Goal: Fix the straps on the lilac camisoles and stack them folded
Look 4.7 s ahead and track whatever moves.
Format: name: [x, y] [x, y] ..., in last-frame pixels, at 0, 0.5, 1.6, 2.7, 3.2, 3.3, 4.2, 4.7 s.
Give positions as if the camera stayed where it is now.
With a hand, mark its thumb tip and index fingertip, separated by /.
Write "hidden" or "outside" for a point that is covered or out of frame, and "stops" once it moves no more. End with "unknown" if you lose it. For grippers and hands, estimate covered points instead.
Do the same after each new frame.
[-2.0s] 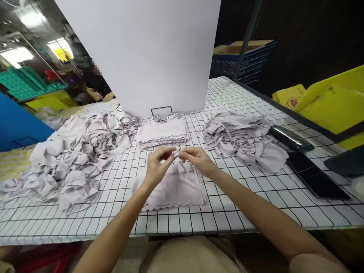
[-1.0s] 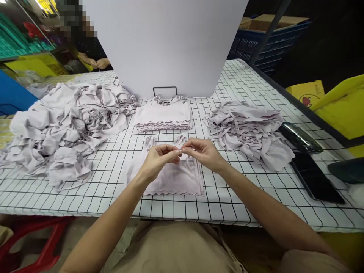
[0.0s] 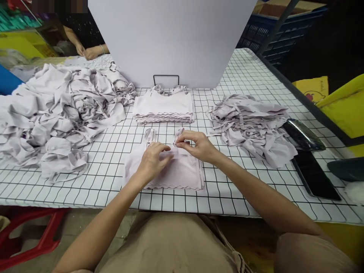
lilac camisole: [168, 170] [162, 169] [159, 168] [163, 165] [161, 168] [163, 166] [165, 179] [165, 179]
left hand: [173, 155]/[172, 152] [170, 159]/[166, 157] [171, 158]/[170, 161] [172, 160]/[170, 157] [161, 174]/[163, 155] [159, 179]/[156, 157] [134, 183]/[136, 166] [242, 171]/[239, 127]
right hand: [177, 144]/[176, 147] [175, 151]/[176, 155] [170, 153]/[172, 157] [173, 122]/[179, 129] [166, 182]/[164, 157] [172, 188]/[175, 160] outside unknown

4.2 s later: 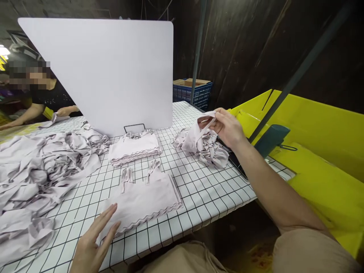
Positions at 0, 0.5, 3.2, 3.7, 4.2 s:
lilac camisole: [198, 133] [194, 135] [202, 163] [223, 194] [199, 194]
left hand: [117, 222]/[117, 205] [183, 171]/[175, 148] [182, 149]/[180, 153] [236, 193]/[226, 189] [195, 176]/[191, 178]
right hand: [213, 111]/[212, 115] [224, 103]/[221, 114] [217, 152]/[216, 155] [193, 184]/[188, 174] [194, 182]/[198, 182]

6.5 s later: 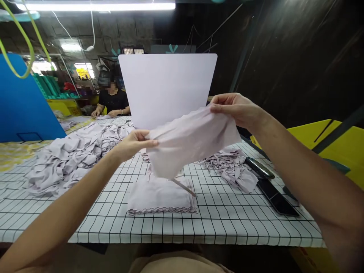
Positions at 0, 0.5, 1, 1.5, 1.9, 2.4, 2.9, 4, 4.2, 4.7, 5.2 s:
lilac camisole: [191, 140] [171, 141] [163, 144] [161, 183] [160, 190] [163, 196] [160, 196] [158, 187] [161, 190] [161, 188] [157, 184]
left hand: [160, 144]/[159, 145] [140, 126]/[136, 126] [137, 142]/[136, 142] [129, 192]/[135, 191] [136, 190]/[144, 185] [150, 155]/[148, 157] [144, 153]/[144, 153] [151, 166]/[151, 168] [149, 175]/[148, 175] [150, 185]/[148, 185] [148, 173]/[148, 172]
right hand: [208, 107]/[213, 109] [195, 122]/[199, 120] [188, 142]/[191, 144] [191, 187]/[190, 191] [181, 202]/[174, 186] [154, 146]/[153, 148] [147, 144]/[147, 145] [148, 166]/[148, 168] [152, 167]/[152, 169] [153, 165]/[154, 166] [148, 171]/[148, 172]

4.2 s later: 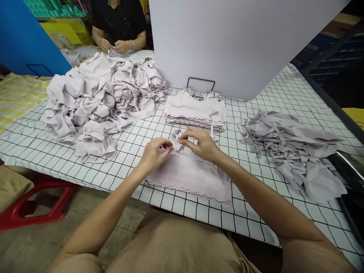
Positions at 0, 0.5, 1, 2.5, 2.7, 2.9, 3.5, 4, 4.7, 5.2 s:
lilac camisole: [189, 174] [188, 170] [185, 167] [187, 168] [188, 169] [189, 170] [191, 167] [189, 166] [188, 168] [191, 167]
left hand: [174, 149]/[173, 148] [172, 157]/[170, 157] [174, 147]/[173, 146] [165, 110]/[161, 113] [165, 111]/[162, 113] [163, 118]/[160, 121] [171, 132]/[168, 135] [167, 131]/[165, 134] [165, 131]/[163, 135] [172, 132]/[171, 134]
right hand: [179, 140]/[179, 143] [181, 136]/[182, 137] [174, 145]/[173, 144] [181, 111]/[178, 115] [178, 113]/[178, 117] [179, 121]/[176, 120] [170, 134]/[169, 135] [173, 132]/[172, 132] [181, 127]/[179, 122] [170, 132]/[170, 134]

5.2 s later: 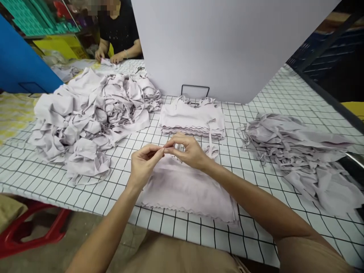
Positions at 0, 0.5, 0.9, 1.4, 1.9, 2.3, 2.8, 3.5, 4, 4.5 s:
lilac camisole: [189, 190] [186, 192] [183, 189] [182, 190] [180, 191] [180, 191] [181, 192] [184, 187] [184, 189] [193, 188]
left hand: [166, 150]/[165, 152] [171, 175]/[166, 173] [171, 173]/[168, 174] [170, 173]/[169, 177] [169, 173]/[169, 176] [169, 172]/[168, 176] [170, 172]/[168, 177] [167, 170]/[166, 173] [167, 182]/[170, 165] [168, 178]/[169, 159]
right hand: [164, 150]/[164, 152] [172, 164]/[173, 168] [170, 167]/[172, 170] [169, 169]/[170, 172] [168, 170]/[168, 173] [169, 169]/[169, 173] [171, 169]/[172, 173] [166, 145]/[168, 149] [180, 167]/[171, 151] [225, 153]/[218, 149]

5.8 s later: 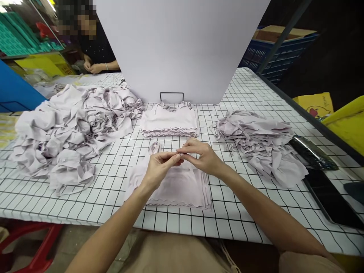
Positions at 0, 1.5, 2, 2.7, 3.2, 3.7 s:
left hand: [183, 155]/[183, 154] [176, 173]/[174, 173] stops
right hand: [181, 154]/[175, 153] [180, 165]/[180, 169] [175, 167]/[176, 171] stops

